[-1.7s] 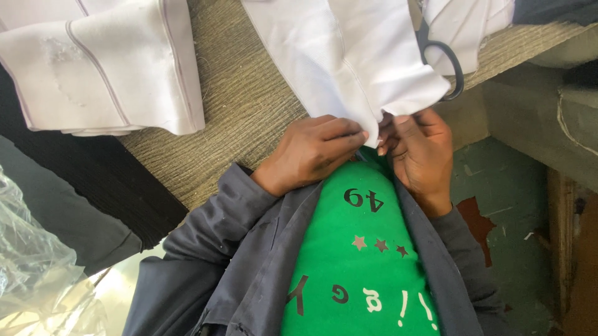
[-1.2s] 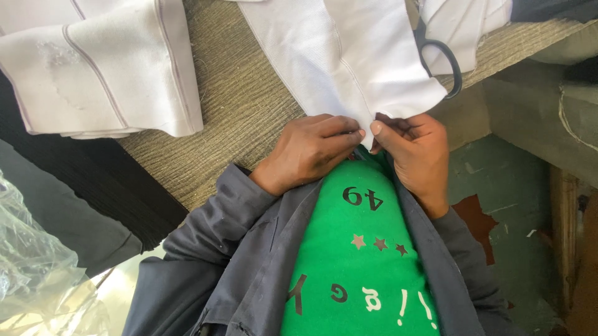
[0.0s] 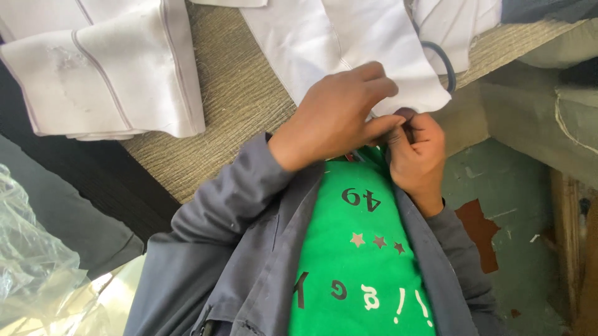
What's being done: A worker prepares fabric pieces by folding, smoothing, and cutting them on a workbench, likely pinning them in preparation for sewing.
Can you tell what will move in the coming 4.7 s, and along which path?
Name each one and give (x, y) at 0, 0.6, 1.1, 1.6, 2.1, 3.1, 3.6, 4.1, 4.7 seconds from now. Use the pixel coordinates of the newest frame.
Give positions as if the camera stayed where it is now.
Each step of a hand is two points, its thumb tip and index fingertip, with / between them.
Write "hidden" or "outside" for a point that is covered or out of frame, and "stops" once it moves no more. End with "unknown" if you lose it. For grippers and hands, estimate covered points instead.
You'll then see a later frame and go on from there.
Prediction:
white fabric strip: (338, 49) (354, 35) (350, 37) (349, 70) (349, 61) (355, 35) (323, 31) (337, 44) (331, 54)
black-handled scissors: (434, 54) (434, 54) (434, 54) (434, 54) (434, 54) (445, 68) (482, 169) (439, 206) (405, 183)
left hand: (398, 115)/(389, 100) (393, 76)/(368, 90) (391, 75)/(375, 83) (314, 33)/outside (332, 12)/outside (367, 98)/(357, 29) (373, 95)/(355, 80) (349, 95)/(375, 84) (334, 101)/(335, 58)
right hand: (388, 118)/(381, 122) (388, 128)/(386, 135) (403, 109)/(399, 121) (372, 125)/(373, 123) (369, 126)/(380, 116) (444, 122)/(483, 100) (460, 219)/(461, 204) (442, 255)/(426, 219) (414, 229)/(409, 211)

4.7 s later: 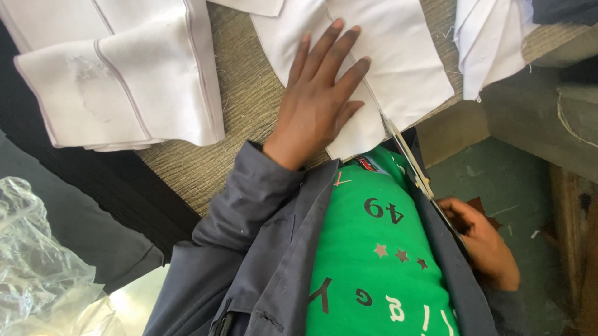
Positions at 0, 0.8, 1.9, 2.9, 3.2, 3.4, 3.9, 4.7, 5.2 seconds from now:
white fabric strip: (360, 61) (342, 71) (337, 76) (335, 71) (333, 72) (333, 70) (330, 69) (320, 72) (319, 71)
black-handled scissors: (425, 187) (395, 143) (388, 141) (376, 128) (376, 127) (372, 124) (369, 116) (358, 111) (344, 106)
left hand: (360, 107)/(366, 64) (351, 129)/(330, 63) (346, 131)/(321, 62) (343, 130)/(317, 62) (344, 128)/(317, 59) (344, 130)/(316, 60) (343, 128)/(312, 58) (341, 118)/(298, 56) (343, 115)/(296, 57)
right hand: (436, 233)/(430, 214) (400, 192)/(405, 185) (389, 184)/(395, 175) (377, 170)/(384, 164) (376, 167)/(386, 167) (374, 169)/(382, 163) (370, 158)/(381, 158) (366, 152)/(375, 155) (353, 150)/(361, 149)

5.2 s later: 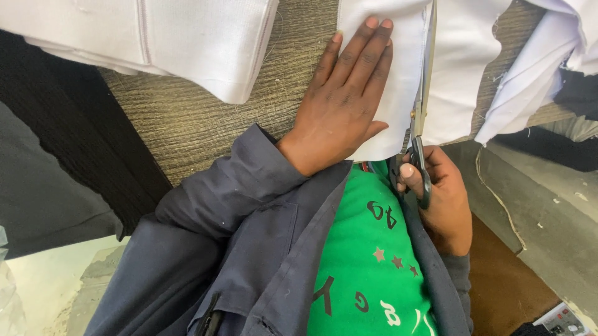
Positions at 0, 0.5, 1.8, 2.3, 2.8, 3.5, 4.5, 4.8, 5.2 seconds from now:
white fabric strip: (400, 70) (401, 69) (388, 52) (402, 34) (412, 16) (420, 52) (426, 19) (428, 17) (406, 37)
black-handled scissors: (418, 121) (419, 118) (456, 105) (514, 75) (524, 181) outside stops
white fabric offcut: (460, 65) (460, 65) (511, 35) outside outside outside outside outside outside
white thread: hidden hidden (444, 7) (444, 7) (444, 7) (415, 60) (471, 76) (515, 101) (581, 122)
left hand: (392, 123)/(395, 47) (384, 127)/(393, 44) (388, 104)/(379, 31) (380, 128)/(381, 47) (410, 110)/(420, 50) (423, 120)/(422, 112) (444, 41)/outside (441, 36)/outside (430, 11)/outside
right hand: (401, 166)/(403, 165) (400, 163)/(404, 164) (435, 148)/(441, 145) (473, 130)/(509, 123) (519, 202)/(536, 183) (476, 107)/(461, 78) (539, 109)/(517, 106) (555, 134)/(545, 134) outside

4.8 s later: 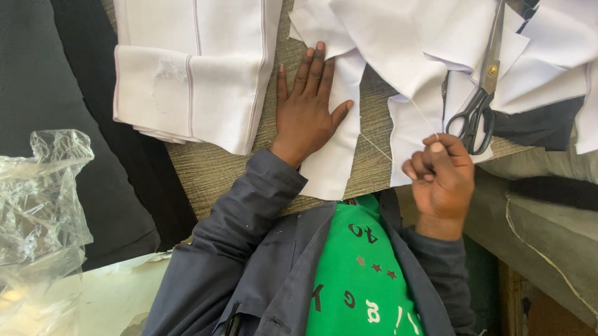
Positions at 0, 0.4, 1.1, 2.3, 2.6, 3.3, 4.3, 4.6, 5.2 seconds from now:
white fabric strip: (340, 93) (333, 105) (340, 102) (338, 106) (338, 108) (339, 105) (323, 101) stops
white fabric offcut: (411, 75) (408, 101) stops
white thread: (432, 135) (498, 146) hidden (367, 163) (374, 180) hidden hidden hidden hidden
left hand: (351, 102)/(332, 57) (343, 90)/(323, 48) (350, 116)/(335, 78) (357, 115)/(335, 76) (356, 113)/(334, 77) (353, 108)/(333, 72) (352, 157)/(332, 118) (349, 154)/(332, 118) (349, 153)/(331, 116)
right hand: (434, 145)/(428, 146) (518, 160)/(511, 162) (362, 156)/(364, 136) (378, 173)/(371, 170) (392, 203)/(387, 204) (393, 183)/(395, 175) (356, 159)/(356, 151) (358, 156)/(354, 157) (418, 155)/(414, 150)

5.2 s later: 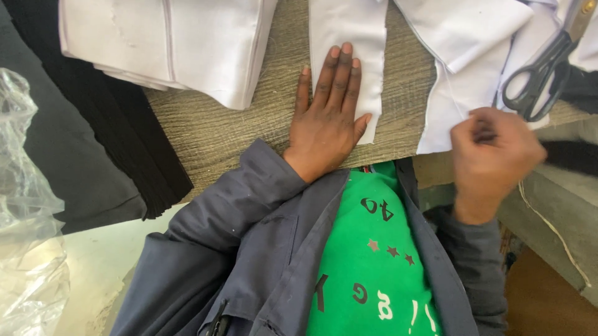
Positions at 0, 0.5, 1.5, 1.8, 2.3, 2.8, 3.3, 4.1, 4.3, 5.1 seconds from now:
white fabric strip: (353, 42) (349, 42) (353, 42) (352, 45) (353, 47) (383, 67) (379, 84) (357, 82) (359, 83) (358, 92)
left hand: (374, 114)/(358, 62) (377, 114)/(360, 64) (375, 122)/(363, 69) (373, 127)/(362, 71) (375, 128)/(357, 71) (359, 103)/(350, 89) (393, 125)/(398, 120) (365, 109)/(365, 105) (371, 116)/(370, 117) (369, 129)/(365, 137)
right hand: (467, 122)/(463, 115) (393, 115)/(388, 118) (394, 109)/(393, 108) (389, 97)/(389, 106) (374, 108)/(378, 110) (412, 122)/(419, 113) (423, 135)/(414, 124) (483, 130)/(471, 124) (442, 132)/(430, 127) (403, 141)/(409, 155)

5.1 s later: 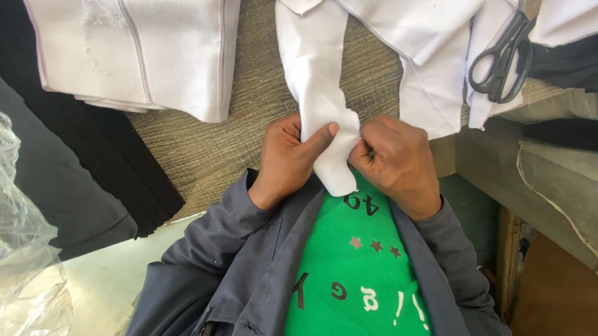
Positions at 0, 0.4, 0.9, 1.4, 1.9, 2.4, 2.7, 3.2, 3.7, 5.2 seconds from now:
white fabric strip: (318, 93) (318, 91) (307, 86) (320, 95) (332, 96) (305, 82) (308, 85) (294, 84) (297, 88) (320, 106)
left hand: (333, 127)/(331, 136) (336, 123)/(334, 133) (310, 114)/(323, 111) (331, 116)/(337, 122) (340, 131)/(338, 140) (305, 107)/(311, 107) (311, 102)/(315, 108) (289, 98)/(299, 97) (294, 100)/(303, 104) (354, 142)/(346, 117)
right hand: (365, 135)/(372, 147) (407, 117)/(412, 136) (511, 135)/(498, 151) (361, 147)/(351, 148) (372, 158)/(374, 159) (436, 155)/(420, 164) (364, 175)/(359, 165) (368, 172)/(365, 184) (376, 158)/(376, 176) (365, 144)/(363, 154)

